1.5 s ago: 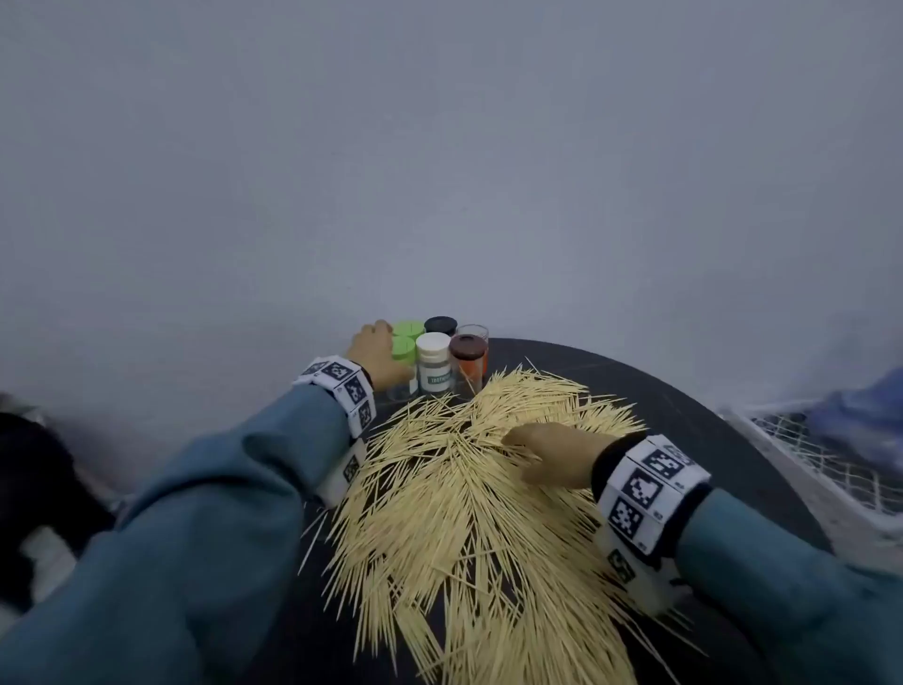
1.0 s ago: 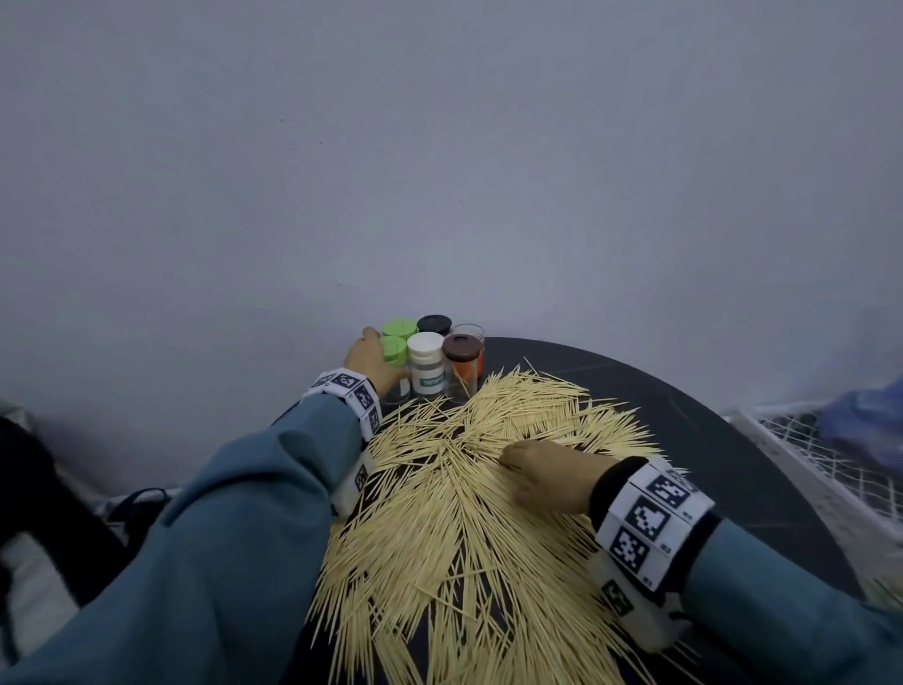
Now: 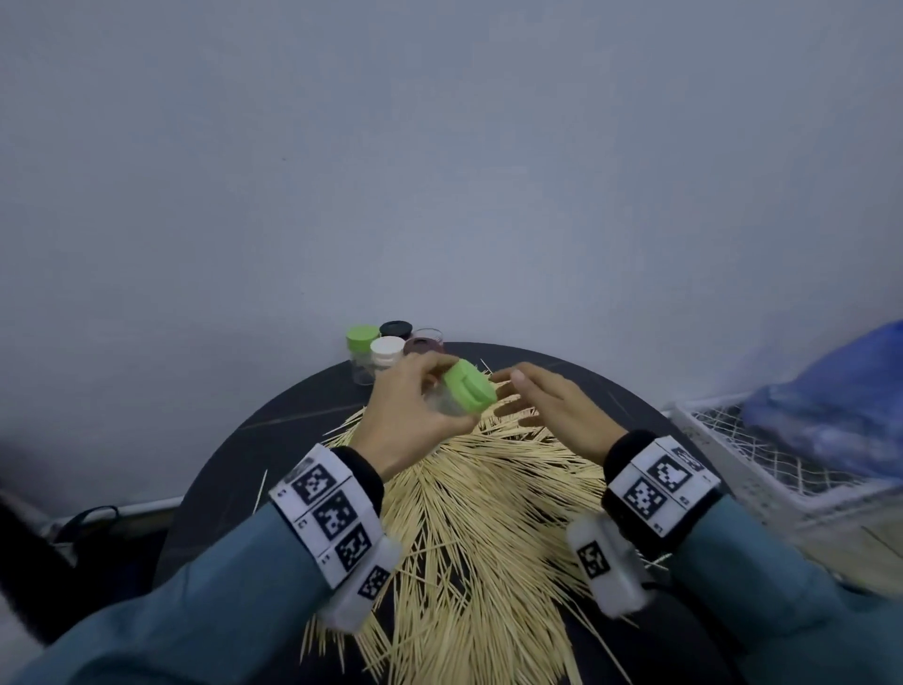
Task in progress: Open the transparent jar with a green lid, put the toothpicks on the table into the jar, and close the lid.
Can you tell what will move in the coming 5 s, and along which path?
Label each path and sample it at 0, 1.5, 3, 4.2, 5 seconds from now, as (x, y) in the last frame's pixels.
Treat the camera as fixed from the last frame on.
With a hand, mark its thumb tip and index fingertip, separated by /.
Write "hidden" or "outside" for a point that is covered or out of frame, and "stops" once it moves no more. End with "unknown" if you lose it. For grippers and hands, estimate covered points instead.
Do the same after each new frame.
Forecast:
transparent plastic jar: (446, 401) (501, 435) (497, 428) (470, 437) (461, 429)
green jar lid: (470, 386) (574, 396) hidden hidden (671, 474)
bunch of toothpicks: hidden hidden hidden (534, 340) (481, 377)
left hand: (479, 414)/(458, 354) (530, 428)/(521, 390) (519, 436)/(508, 387) (494, 433)/(482, 394) (485, 413)/(474, 380)
right hand: (507, 373)/(488, 379) (562, 420)/(553, 381) (560, 479)/(570, 467) (521, 339)/(516, 344) (475, 377)/(451, 385)

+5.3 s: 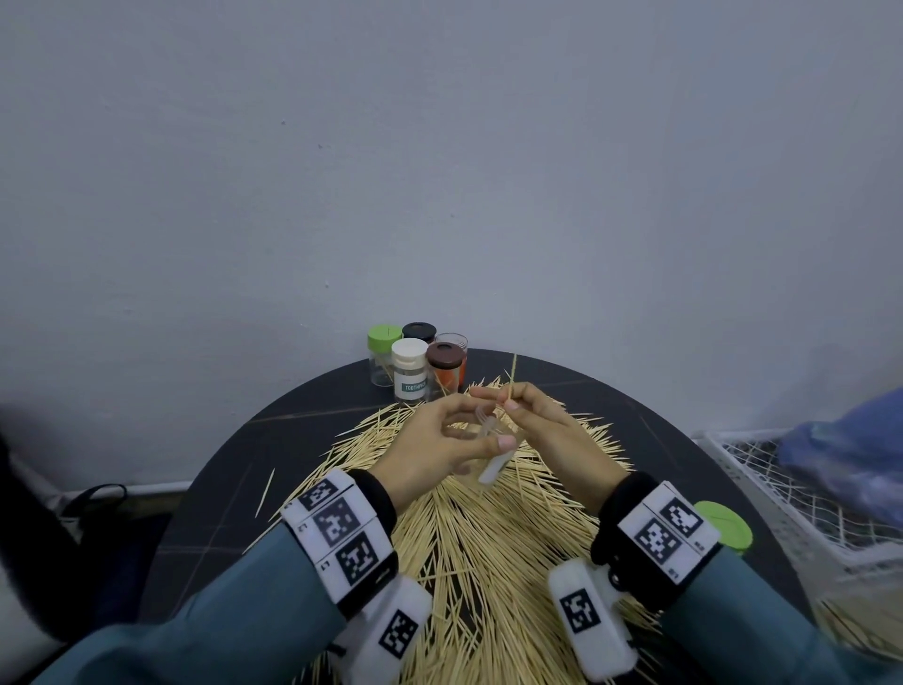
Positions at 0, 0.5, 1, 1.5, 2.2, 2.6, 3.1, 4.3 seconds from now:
transparent plastic jar: (484, 451) (487, 446) (472, 434) (470, 434) (473, 441) (485, 465) (486, 453) (464, 435)
bunch of toothpicks: (506, 401) (501, 429) hidden hidden hidden hidden hidden hidden
bunch of toothpicks: hidden hidden hidden hidden (539, 453) (565, 359) (520, 396) hidden
left hand: (514, 436)/(503, 398) (511, 434)/(499, 397) (494, 420)/(479, 385) (496, 420)/(478, 388) (497, 430)/(482, 396) (510, 463)/(500, 420) (510, 441)/(500, 407) (490, 426)/(473, 389)
right hand: (502, 400)/(483, 405) (513, 393)/(493, 400) (521, 504)/(532, 482) (513, 477)/(524, 490) (520, 438)/(518, 446) (553, 360)/(547, 360) (509, 390)/(489, 391) (506, 476)/(511, 454)

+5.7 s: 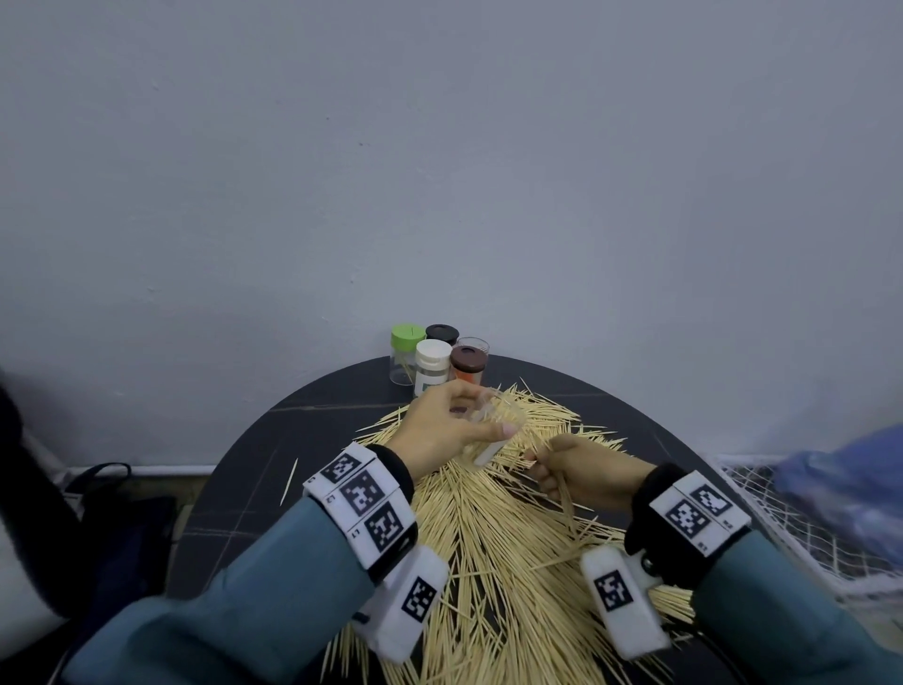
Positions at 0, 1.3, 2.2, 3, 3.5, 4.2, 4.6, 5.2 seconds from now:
transparent plastic jar: (490, 431) (502, 442) (500, 434) (469, 404) (471, 411) (481, 426) (498, 448) (526, 472)
bunch of toothpicks: (560, 483) (515, 413) hidden hidden hidden hidden hidden hidden
bunch of toothpicks: hidden hidden hidden hidden hidden (546, 475) (586, 412) (568, 407)
left hand: (517, 425)/(493, 390) (528, 426)/(513, 391) (525, 424)/(510, 387) (491, 389)/(472, 359) (494, 395)/(476, 363) (510, 415)/(493, 381) (527, 437)/(515, 401) (553, 463)/(544, 424)
right hand: (532, 454)/(523, 459) (519, 378)/(503, 398) (526, 393)/(518, 391) (465, 476)/(478, 468) (486, 454)/(489, 479) (541, 435)/(532, 429) (587, 391)/(581, 381) (574, 382)/(556, 373)

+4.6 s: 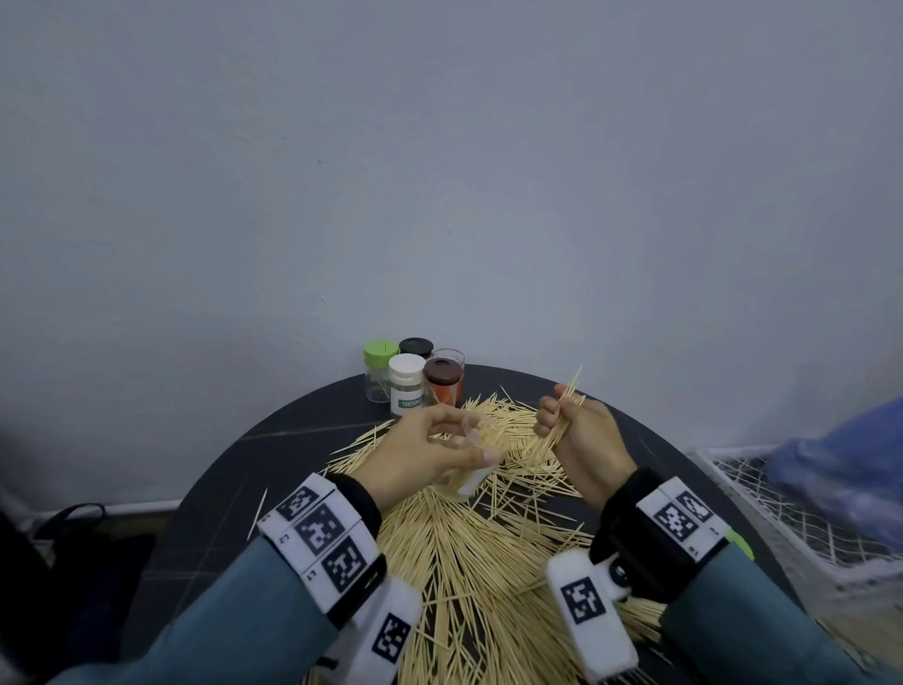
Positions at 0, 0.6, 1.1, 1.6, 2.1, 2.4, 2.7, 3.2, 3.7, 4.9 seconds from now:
transparent plastic jar: (470, 463) (499, 486) (490, 479) (480, 478) (476, 476) (466, 450) (458, 439) (468, 445) (462, 445) (453, 436)
bunch of toothpicks: (560, 418) (540, 415) (529, 426) (501, 442) hidden hidden hidden hidden hidden hidden
left hand: (498, 450)/(486, 413) (525, 475)/(516, 435) (521, 458)/(509, 426) (510, 452)/(497, 419) (505, 453)/(490, 417) (498, 452)/(479, 406) (491, 469)/(480, 404) (499, 475)/(488, 412) (497, 471)/(482, 409) (488, 458)/(467, 403)
right hand: (560, 396)/(552, 387) (544, 388)/(525, 381) (529, 393)/(514, 380) (506, 394)/(478, 409) (498, 416)/(478, 441) (501, 418)/(490, 415) (481, 447)/(488, 446) (492, 436)/(495, 440) (491, 442)/(493, 437) (491, 538)/(495, 516)

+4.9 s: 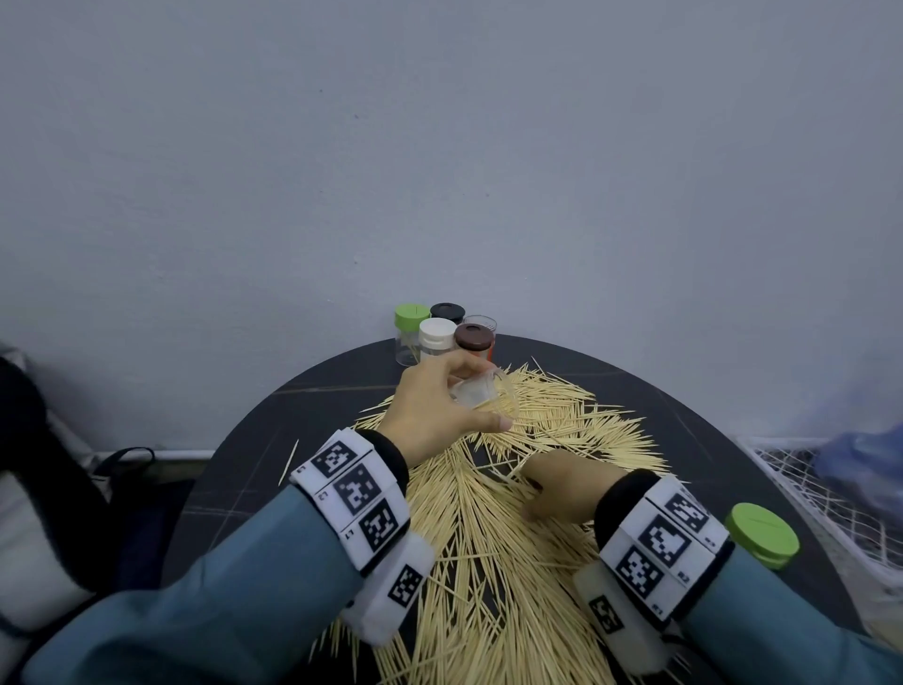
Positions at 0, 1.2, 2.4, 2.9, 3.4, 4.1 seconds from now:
transparent plastic jar: (483, 397) (499, 428) (515, 441) (502, 426) (489, 397) (488, 400)
bunch of toothpicks: hidden (595, 367) (546, 402) (522, 392) hidden hidden
left hand: (518, 420)/(498, 365) (530, 450)/(518, 394) (548, 427)/(538, 385) (538, 402)/(520, 372) (525, 420)/(512, 364) (523, 435)/(515, 369)
right hand: (516, 502)/(521, 481) (603, 338)/(597, 333) (563, 349)/(536, 367) (546, 367)/(516, 390) (522, 393)/(521, 392) (512, 402)/(518, 402)

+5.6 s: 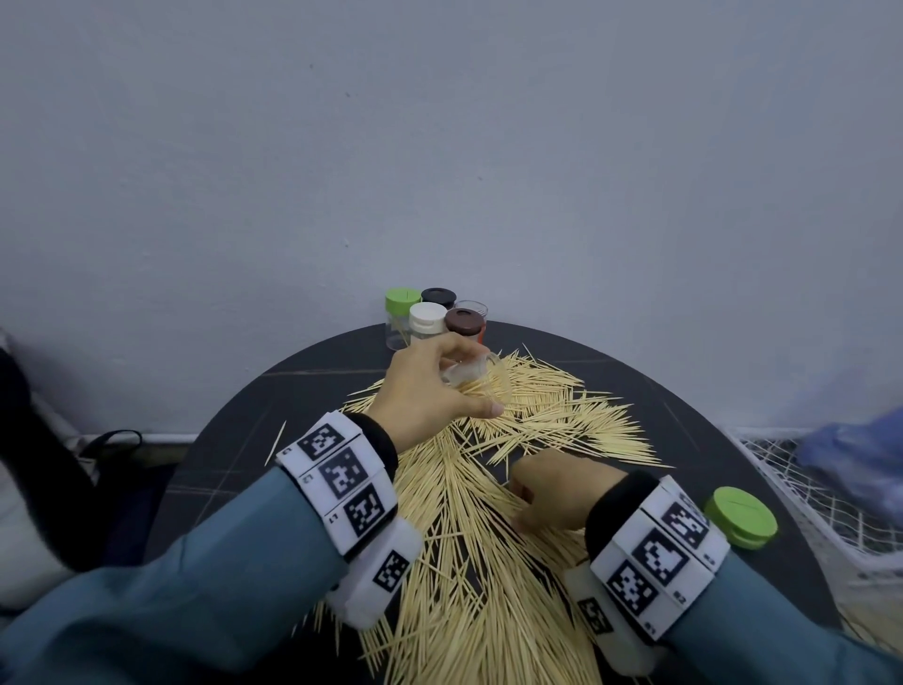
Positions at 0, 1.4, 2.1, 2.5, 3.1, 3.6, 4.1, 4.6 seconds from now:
transparent plastic jar: (473, 380) (470, 380) (508, 429) (499, 422) (504, 420) (490, 400) (477, 387) (479, 396)
bunch of toothpicks: hidden (552, 417) (564, 354) (536, 376) (533, 389) (508, 376) hidden hidden
left hand: (508, 405)/(492, 351) (506, 404)/(489, 349) (543, 417)/(532, 374) (532, 398)/(520, 359) (536, 401)/(528, 356) (528, 395)/(516, 350) (517, 417)/(508, 357) (514, 428)/(507, 367)
right hand: (507, 517)/(510, 489) (536, 387)/(534, 391) (566, 340)/(541, 345) (534, 350)/(511, 349) (559, 335)/(507, 325) (528, 357)/(507, 345) (500, 394)/(507, 383) (506, 399)/(510, 386)

